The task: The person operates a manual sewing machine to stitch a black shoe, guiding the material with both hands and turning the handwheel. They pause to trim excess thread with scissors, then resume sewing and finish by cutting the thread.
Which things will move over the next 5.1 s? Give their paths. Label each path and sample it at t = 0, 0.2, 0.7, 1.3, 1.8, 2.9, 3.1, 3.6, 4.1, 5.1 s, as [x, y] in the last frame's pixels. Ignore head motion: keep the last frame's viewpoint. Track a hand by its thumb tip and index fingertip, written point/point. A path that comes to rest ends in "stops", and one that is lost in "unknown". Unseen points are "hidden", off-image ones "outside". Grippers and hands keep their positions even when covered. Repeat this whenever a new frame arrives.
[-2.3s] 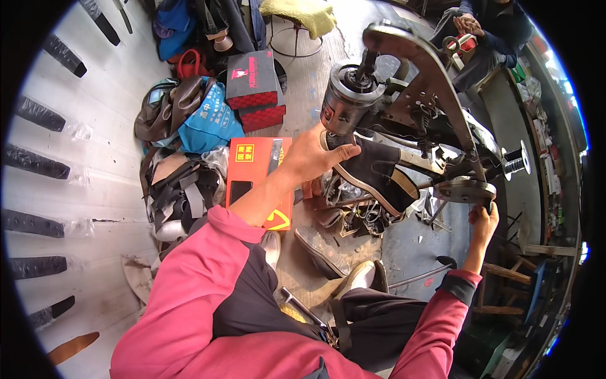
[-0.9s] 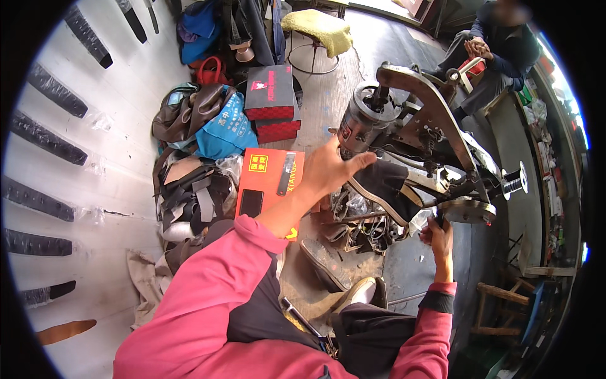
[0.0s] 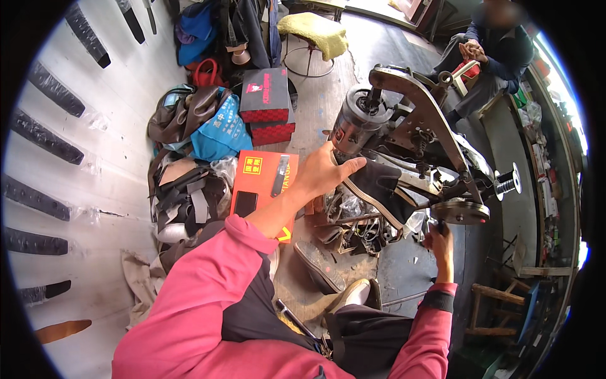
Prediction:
left hand: [362, 160]/[345, 158] [363, 164]/[341, 153] [359, 166]/[338, 165] [354, 162]/[326, 179] [348, 169]/[327, 146] [359, 169]/[344, 163] [356, 169]/[344, 166] [359, 166]/[354, 155] [358, 167]/[356, 157] [349, 170]/[341, 146]
right hand: [431, 223]/[431, 226] [458, 217]/[456, 218] [427, 222]/[427, 226] [435, 224]/[435, 225] [472, 223]/[470, 224] [474, 217]/[471, 220] [467, 225]/[465, 227] [475, 219]/[473, 220] [446, 217]/[444, 220] [468, 213]/[454, 206]

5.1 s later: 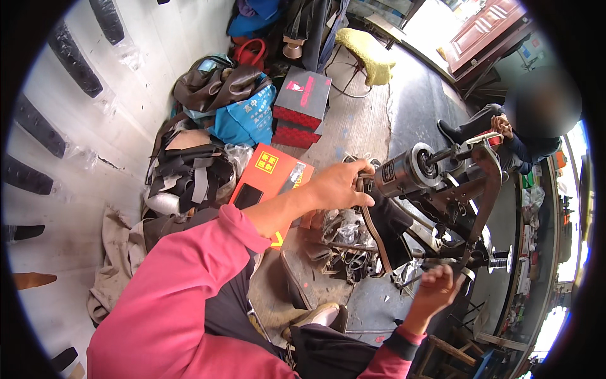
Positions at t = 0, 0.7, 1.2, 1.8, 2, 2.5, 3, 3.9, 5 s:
black shoe with white sole edge: [386, 226] [374, 224] [376, 210] [376, 208] [372, 203] [374, 208] [380, 211] [377, 209] [385, 215]
black-handled scissors: hidden hidden hidden hidden hidden hidden [343, 260] [322, 278] [351, 252]
left hand: [369, 204]/[368, 177] [367, 202]/[364, 180] [359, 197]/[358, 177] [356, 196]/[354, 174] [355, 196]/[353, 175] [353, 189]/[351, 166] [347, 181]/[345, 173] [354, 181]/[347, 179] [363, 183]/[358, 185]
right hand: [457, 274]/[447, 264] [399, 217]/[404, 206] [393, 233]/[404, 221] [407, 225]/[429, 207] [398, 227]/[419, 213] [332, 281]/[336, 283] [342, 259]/[353, 261] [303, 278]/[313, 277] [364, 254]/[334, 277]

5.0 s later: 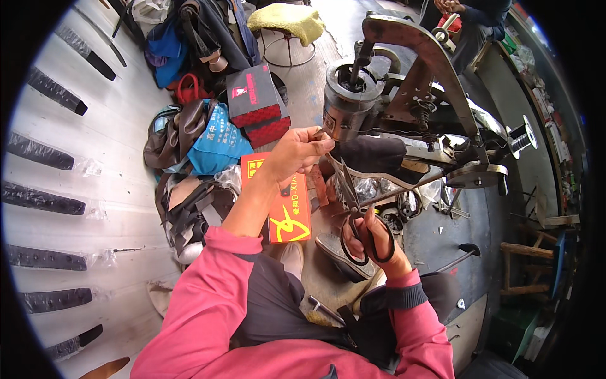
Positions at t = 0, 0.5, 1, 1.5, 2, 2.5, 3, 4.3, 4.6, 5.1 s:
black shoe with white sole edge: [374, 157] [374, 157] [374, 157] [374, 157] [374, 157] [374, 157] [371, 157] hidden [348, 130] [348, 130]
black-handled scissors: [359, 212] [357, 208] [354, 207] [355, 204] [350, 211] [350, 212] [374, 228] [385, 244] [386, 231] [389, 213]
left hand: [331, 140]/[329, 145] [334, 142]/[331, 146] [336, 142]/[332, 146] [337, 141]/[333, 146] [335, 140]/[331, 145] [319, 129]/[317, 128] [352, 162]/[344, 128] [337, 135]/[337, 135] [331, 209]/[336, 214] [311, 208]/[333, 216]
right hand: [371, 208]/[356, 244] [370, 203]/[351, 236] [362, 207]/[351, 233] [375, 200]/[356, 237] [357, 219]/[344, 234] [359, 219]/[344, 235] [378, 234]/[364, 246] [376, 252]/[388, 256] [377, 241]/[388, 242] [361, 215]/[364, 211]

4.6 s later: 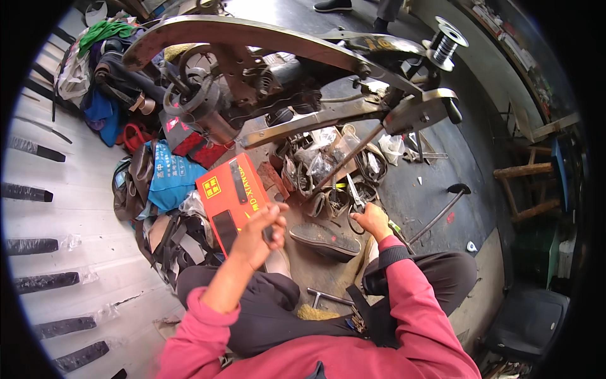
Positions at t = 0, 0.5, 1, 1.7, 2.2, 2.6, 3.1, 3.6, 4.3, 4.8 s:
black shoe with white sole edge: [325, 243] [325, 243] [325, 243] [325, 243] [319, 240] [326, 235] [338, 236] [330, 244] [324, 242] [332, 242]
black-handled scissors: [359, 202] [353, 184] stops
small dark patch: [269, 233] [271, 239] [290, 241] [368, 225] [393, 235] [395, 221] [370, 224] hidden hidden hidden
left hand: [272, 205]/[283, 207] [252, 211]/[280, 210] [261, 209]/[299, 206] [332, 239]/[332, 230] [289, 240]/[301, 224] [309, 232]/[306, 229] [306, 233]/[305, 238] [316, 263]/[302, 220] [303, 257]/[295, 222] [308, 261]/[302, 225]
right hand: [353, 215]/[366, 212] [320, 196]/[323, 192] [294, 251]/[290, 232] [373, 226]/[373, 229] [399, 234]/[398, 230] [402, 221]/[394, 212] [374, 225]/[369, 226] [373, 234]/[372, 236] [355, 245]/[359, 246] [357, 253]/[348, 237]

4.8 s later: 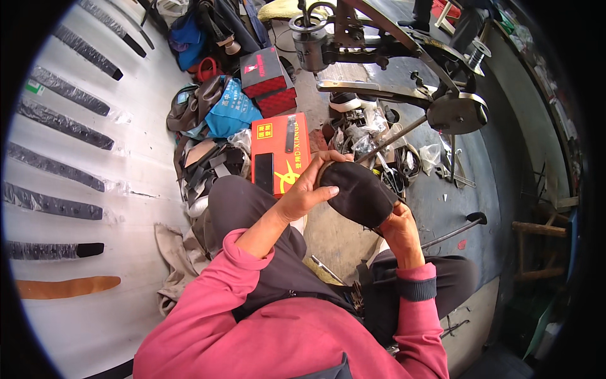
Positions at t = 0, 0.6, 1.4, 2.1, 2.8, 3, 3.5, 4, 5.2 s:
black shoe with white sole edge: [360, 194] [368, 197] [375, 201] [372, 200] [374, 205] [375, 211] [376, 220] [378, 223] [380, 228]
left hand: [338, 192]/[344, 158] [344, 193]/[353, 160] [352, 192]/[361, 161] [353, 194]/[362, 162] [356, 202]/[364, 170] [357, 205]/[364, 171] [361, 194]/[366, 184] [367, 211]/[373, 187] [358, 213]/[365, 189]
right hand: [379, 209]/[375, 194] [387, 206]/[378, 195] [388, 205]/[379, 190] [392, 212]/[386, 201] [386, 215]/[380, 193] [397, 229]/[380, 196] [390, 223]/[377, 203] [401, 236]/[376, 201] [396, 240]/[373, 204]

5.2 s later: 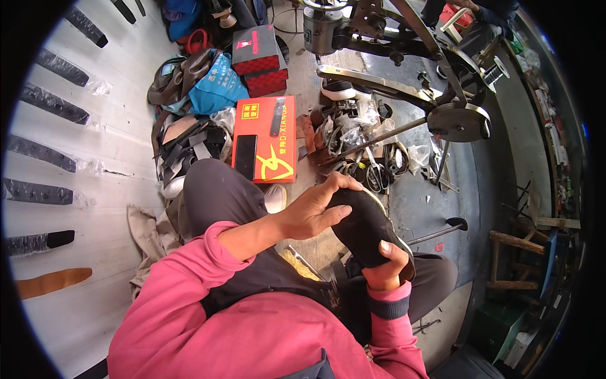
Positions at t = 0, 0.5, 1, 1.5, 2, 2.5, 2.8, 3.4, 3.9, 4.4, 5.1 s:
black shoe with white sole edge: [369, 230] [371, 227] [368, 226] [368, 228] [368, 229] [360, 226] [354, 217] [357, 193] [347, 188] [301, 125] [329, 88]
left hand: [348, 212]/[358, 187] [347, 207]/[355, 179] [342, 192]/[359, 182] [346, 213]/[357, 178] [341, 222]/[360, 194] [341, 213]/[353, 189] [329, 196]/[339, 178] [317, 168]/[318, 150] [320, 180]/[323, 158] [273, 125]/[263, 109] [303, 89]/[298, 73]
right hand: [386, 245]/[364, 204] [378, 251]/[362, 206] [371, 251]/[359, 208] [373, 250]/[359, 204] [395, 241]/[368, 207] [393, 235]/[364, 206] [374, 218]/[347, 196] [355, 227]/[371, 202] [372, 190]/[362, 184] [326, 114]/[321, 112] [357, 90]/[351, 96]

